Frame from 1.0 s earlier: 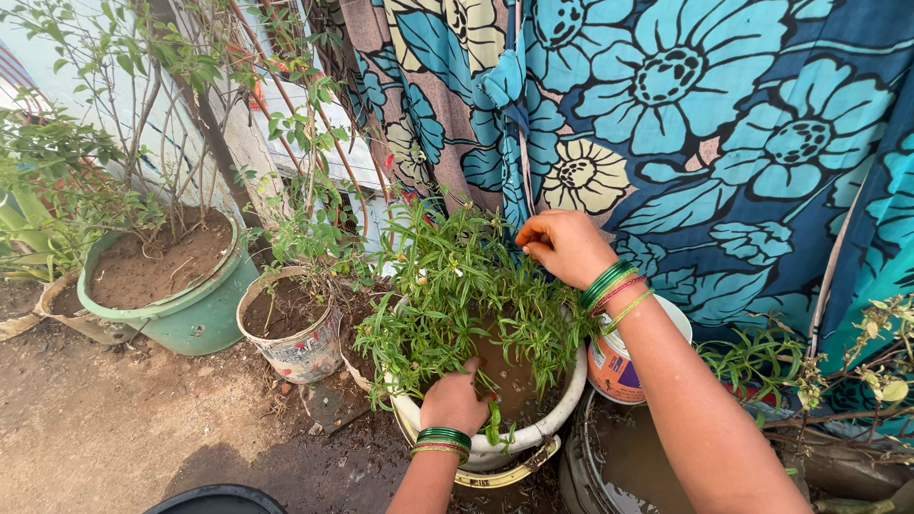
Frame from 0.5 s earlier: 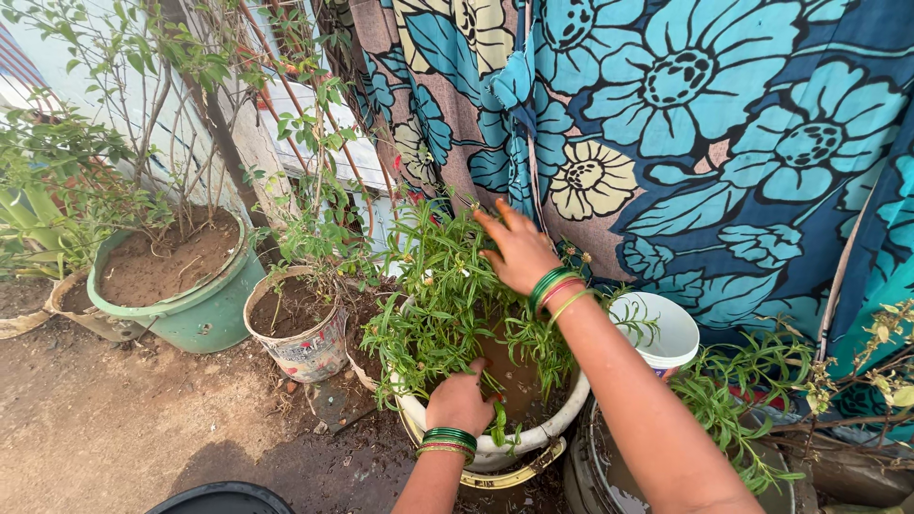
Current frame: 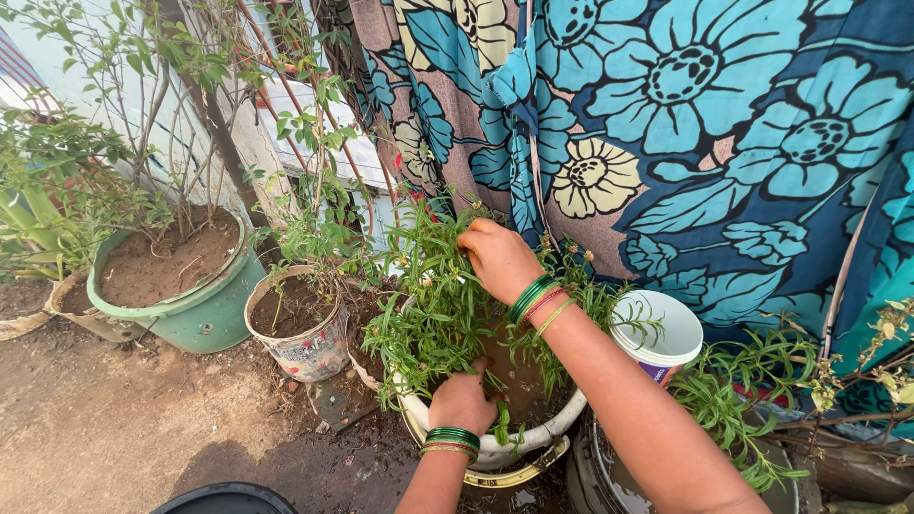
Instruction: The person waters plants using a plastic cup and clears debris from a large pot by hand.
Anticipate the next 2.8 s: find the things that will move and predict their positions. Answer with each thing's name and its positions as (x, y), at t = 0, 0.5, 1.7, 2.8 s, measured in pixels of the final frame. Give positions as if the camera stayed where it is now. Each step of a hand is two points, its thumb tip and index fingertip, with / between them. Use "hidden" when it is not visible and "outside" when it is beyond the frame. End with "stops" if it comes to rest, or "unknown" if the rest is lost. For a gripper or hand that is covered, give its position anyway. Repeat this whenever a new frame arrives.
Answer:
left hand: (500, 398)/(487, 361) (491, 378)/(487, 357) (482, 373)/(472, 362) (478, 372)/(471, 358)
right hand: (473, 254)/(461, 244) (506, 370)/(501, 370) (512, 345)/(506, 336) (502, 345)/(500, 330)

